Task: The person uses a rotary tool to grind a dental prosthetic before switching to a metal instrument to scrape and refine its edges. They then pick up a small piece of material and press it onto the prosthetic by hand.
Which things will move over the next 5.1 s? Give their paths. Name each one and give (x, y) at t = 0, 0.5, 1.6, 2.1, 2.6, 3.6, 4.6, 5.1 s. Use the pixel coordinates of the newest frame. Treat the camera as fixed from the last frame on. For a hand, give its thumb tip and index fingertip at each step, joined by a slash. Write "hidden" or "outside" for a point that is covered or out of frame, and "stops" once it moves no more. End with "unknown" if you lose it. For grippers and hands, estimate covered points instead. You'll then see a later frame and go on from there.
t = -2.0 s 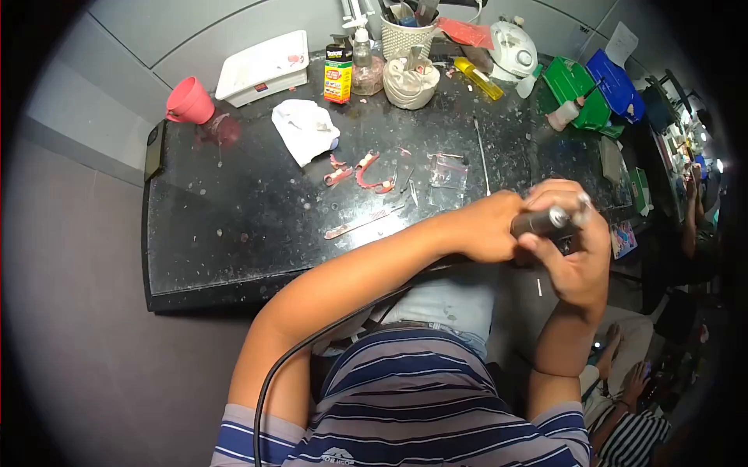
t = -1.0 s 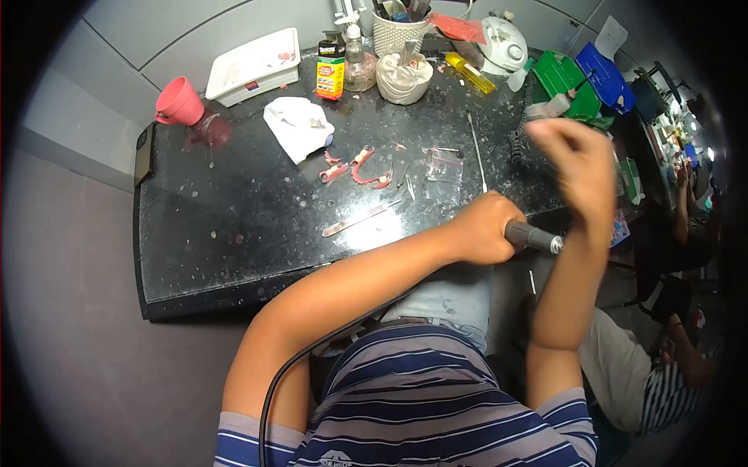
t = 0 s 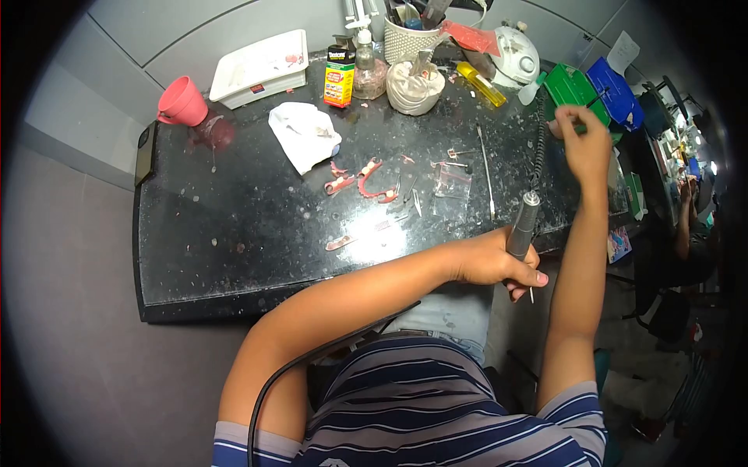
gray rotary tool handpiece: (522, 231) (524, 224) (515, 204) (512, 204) (516, 209) (507, 192) (503, 187) (508, 186)
green-tipped grinding bur: hidden hidden (538, 71) (535, 126) (535, 136) (512, 141) (501, 137) (512, 136)
small squeeze bottle with teal nozzle: (529, 91) (529, 91) (529, 91) (529, 91) (529, 91) (527, 93) (575, 133) (595, 154)
left hand: (545, 283)/(515, 293) (550, 260)/(510, 266) (545, 241)/(513, 259) (545, 243)/(517, 261) (544, 247)/(513, 263) (538, 241)/(506, 248) (538, 232)/(509, 243) (536, 230)/(509, 243)
right hand: (561, 113)/(564, 112) (516, 25)/(522, 18) (550, 53)/(542, 57) (545, 115)/(539, 113) (543, 126)/(541, 120) (527, 87)/(540, 84) (557, 60)/(571, 49) (515, 77)/(532, 70)

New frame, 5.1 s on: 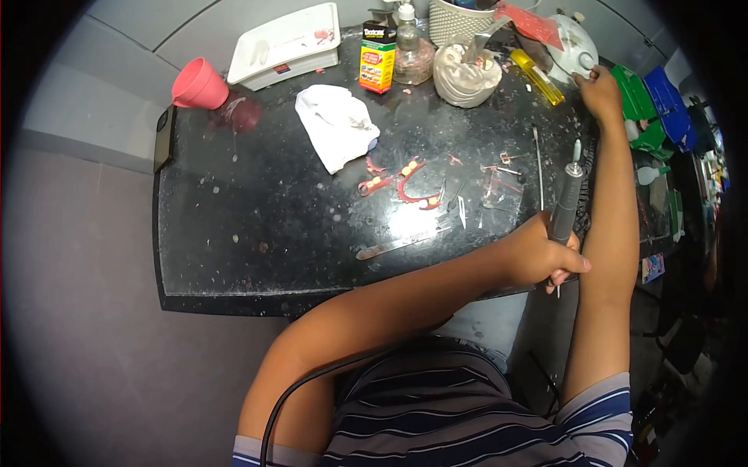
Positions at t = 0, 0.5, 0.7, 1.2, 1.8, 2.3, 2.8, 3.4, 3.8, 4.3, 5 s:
gray rotary tool handpiece: (565, 210) (543, 195) (486, 166) (547, 194) (546, 225) (571, 168) (579, 173) (568, 185) (573, 166) (523, 175) (508, 180)
green-tipped grinding bur: (576, 152) (523, 123) (367, 164) (516, 299) (484, 258) (454, 224) (469, 177) (473, 142) (477, 149) (453, 185) (438, 192)
small pink partial denture: (375, 184) (375, 184) (375, 184) (375, 184) (383, 179) (387, 158) (393, 135) (439, 146) (431, 157) (427, 190) (426, 189)
left hand: (586, 265)/(557, 276) (591, 247)/(558, 265) (579, 148)/(569, 191) (593, 181)/(578, 124) (372, 187)/(369, 178) (385, 194)/(386, 180) (388, 141)/(393, 129) (432, 135)/(451, 127) (423, 139)/(444, 147) (425, 164)/(431, 189) (428, 171)/(433, 192)
right hand: (573, 73)/(589, 67) (606, 81)/(597, 93) (630, 364)/(590, 344) (575, 232)/(503, 284) (495, 318)/(465, 312) (505, 219)/(482, 210) (502, 185)/(490, 154) (491, 160)/(503, 146) (507, 154)/(510, 144) (472, 184)/(484, 169) (453, 194)/(463, 179)

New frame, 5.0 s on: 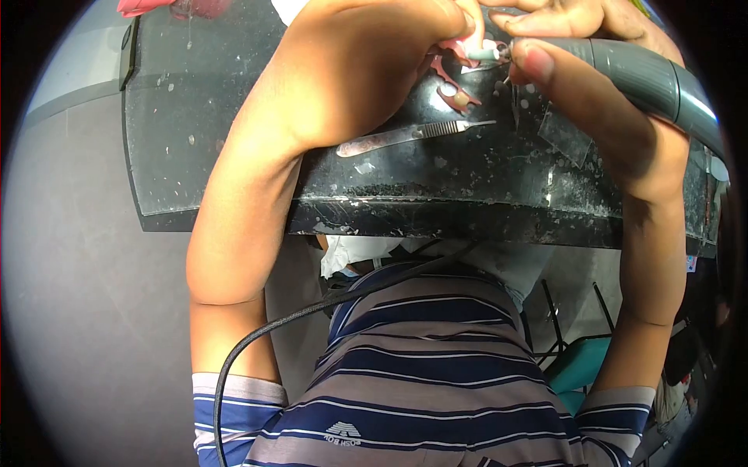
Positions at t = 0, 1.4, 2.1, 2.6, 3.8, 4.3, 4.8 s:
gray rotary tool handpiece: (625, 75) (675, 73) hidden hidden hidden hidden hidden
green-tipped grinding bur: (482, 54) (522, 35) (520, 27) (520, 30) (516, 32) stops
small pink partial denture: (457, 50) outside hidden hidden hidden hidden hidden
left hand: (462, 17)/(472, 55) outside/(484, 40) outside/(495, 3) outside/(488, 15) outside/(495, 14) outside/(488, 27) outside/(491, 13)
right hand: (513, 62)/(536, 43) (598, 33)/(575, 21) (598, 27)/(572, 8) (591, 26)/(571, 16) (586, 21)/(572, 21) (580, 16)/(570, 20) (580, 24)/(570, 21)

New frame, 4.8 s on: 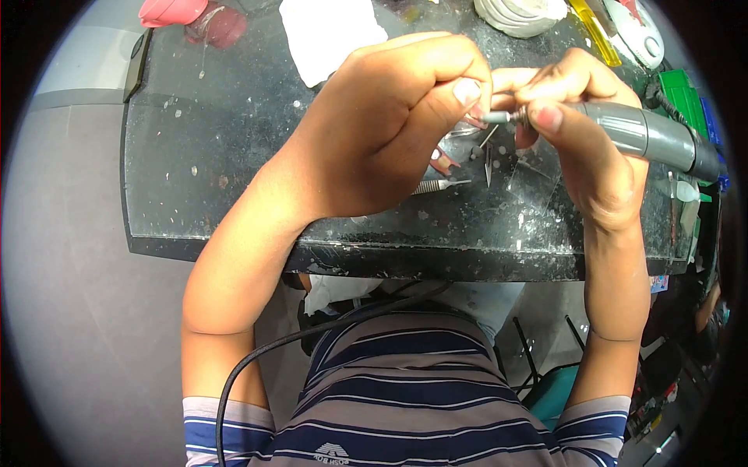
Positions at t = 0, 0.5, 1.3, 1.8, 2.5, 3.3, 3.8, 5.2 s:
gray rotary tool handpiece: (629, 131) (658, 135) (664, 156) (666, 153) (660, 146) (661, 144) (651, 191) (643, 199)
green-tipped grinding bur: (496, 118) (530, 102) (534, 111) (538, 93) (529, 90) (529, 92) (535, 67) (528, 83)
small pink partial denture: (475, 117) (493, 88) (497, 80) (504, 90) (507, 98) (506, 99) (511, 80) (509, 84)
left hand: (484, 86)/(481, 108) (493, 85)/(485, 81) (508, 100)/(488, 70) (495, 125)/(495, 86) (488, 121)/(494, 100) (485, 114)/(495, 98) (507, 105)/(508, 85) (507, 102)/(506, 89)
right hand: (548, 109)/(542, 103) (595, 101)/(569, 94) (601, 115)/(578, 105) (604, 103)/(580, 96) (597, 99)/(574, 85) (601, 100)/(579, 88) (593, 120)/(587, 87) (557, 116)/(563, 94)

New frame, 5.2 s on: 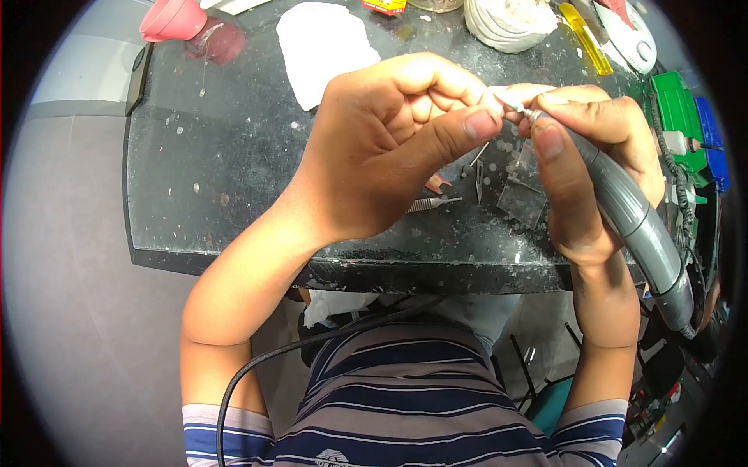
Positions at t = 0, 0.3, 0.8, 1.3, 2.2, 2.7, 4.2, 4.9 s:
gray rotary tool handpiece: (626, 210) (626, 205) (625, 204) (627, 201) (625, 203) (629, 205) (646, 192) (598, 210)
green-tipped grinding bur: (511, 103) (512, 100) (507, 105) (510, 99) (508, 108) (512, 115) (523, 94) (488, 102)
small pink partial denture: (492, 104) (493, 102) (491, 107) (496, 106) (495, 117) (495, 115) (491, 95) (477, 99)
left hand: (489, 123)/(490, 108) (487, 124)/(490, 109) (485, 130)/(489, 110) (488, 132)/(490, 113) (492, 143)/(490, 113) (488, 140)/(488, 113) (457, 95)/(480, 106) (478, 122)/(481, 82)
right hand: (539, 134)/(545, 110) (546, 127)/(552, 108) (538, 130)/(542, 112) (546, 123)/(552, 108) (542, 131)/(549, 112) (553, 136)/(557, 116) (575, 126)/(571, 101) (508, 154)/(538, 112)

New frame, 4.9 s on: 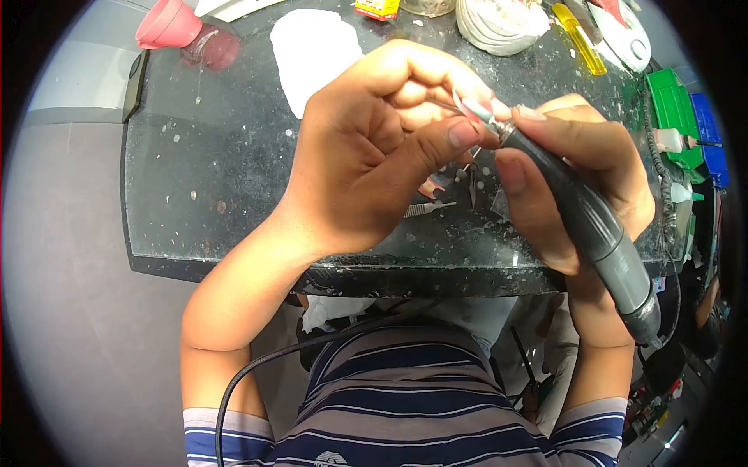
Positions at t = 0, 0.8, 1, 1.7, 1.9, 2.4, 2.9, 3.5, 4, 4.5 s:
gray rotary tool handpiece: (588, 216) (591, 219) (634, 205) (616, 174) (618, 168) (616, 172) (614, 178) (604, 177) (608, 163) (617, 155)
green-tipped grinding bur: (478, 111) (474, 117) (509, 119) (485, 115) (486, 110) (485, 117) (479, 136) (471, 123) (470, 138) (480, 108)
left hand: (468, 130)/(471, 90) (468, 131)/(474, 86) (460, 113)/(471, 83) (453, 107)/(471, 75) (457, 111)/(475, 76) (455, 113)/(479, 77) (450, 100)/(477, 88) (452, 106)/(473, 93) (458, 116)/(473, 92) (456, 112)/(474, 86)
right hand: (498, 162)/(528, 119) (499, 160)/(525, 124) (545, 160)/(556, 122) (520, 133)/(523, 113) (525, 125)/(524, 110) (519, 134)/(521, 118) (518, 151)/(524, 127) (508, 138)/(510, 123) (520, 132)/(511, 113) (536, 118)/(525, 108)

